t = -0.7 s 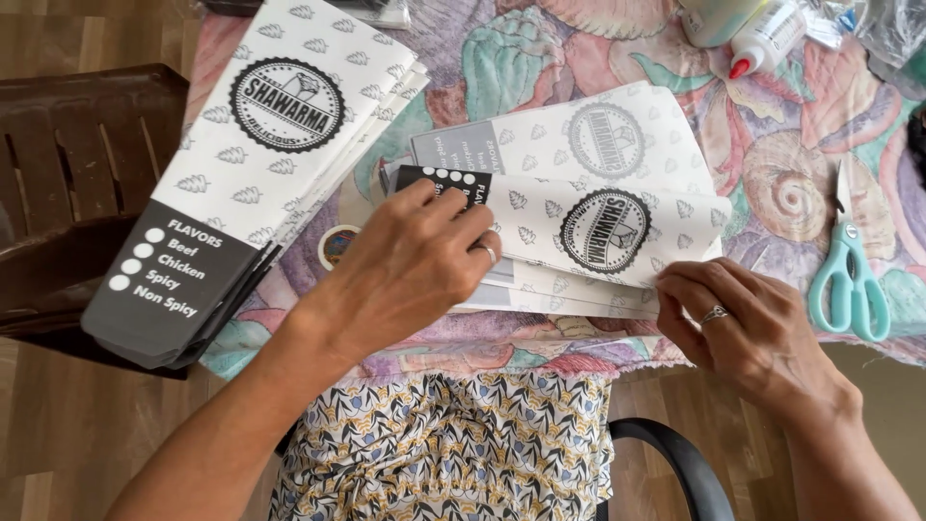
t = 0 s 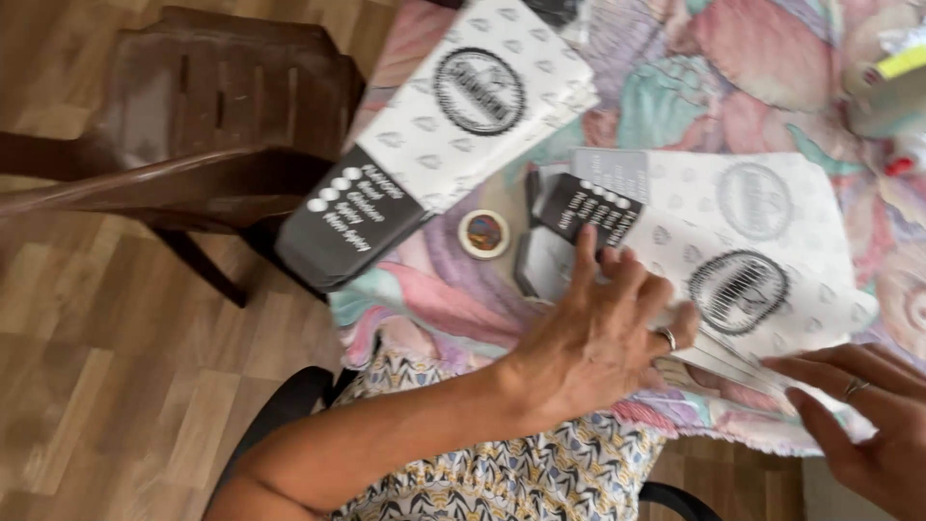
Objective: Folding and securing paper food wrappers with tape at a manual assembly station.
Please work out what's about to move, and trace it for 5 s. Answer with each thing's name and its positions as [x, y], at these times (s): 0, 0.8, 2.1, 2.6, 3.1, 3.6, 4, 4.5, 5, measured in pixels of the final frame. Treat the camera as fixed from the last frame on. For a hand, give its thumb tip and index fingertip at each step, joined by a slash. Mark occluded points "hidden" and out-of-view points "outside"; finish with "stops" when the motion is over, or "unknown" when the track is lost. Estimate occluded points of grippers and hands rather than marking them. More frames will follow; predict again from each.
folded black-and-white shawarma wrapper: [697, 272] [694, 289] [688, 282] [693, 285] [696, 286] [464, 124] [437, 142] stops
small roll of tape: [483, 233] [691, 249] [820, 288] [779, 254] [880, 332] [870, 335] [876, 320] stops
stack of unfolded grey-and-white wrappers: [702, 214] [702, 214] [702, 214] [702, 214] [702, 214] [702, 214] [702, 214] [675, 272] [663, 264]
left hand: [639, 325]/[677, 300] [630, 347]/[695, 321] [665, 415]/[686, 312] [677, 387]/[686, 313] [641, 278]/[685, 305] [432, 107]/[430, 97] [461, 228]/[409, 111] [582, 337]/[602, 206] [562, 350]/[569, 202]
right hand: [783, 379]/[767, 347] [674, 272]/[667, 244] [814, 309]/[808, 281] [764, 281]/[762, 254] [861, 326]/[871, 305] [843, 337]/[859, 314] [882, 339]/[906, 301] [738, 437]/[768, 333] [739, 409]/[843, 280]

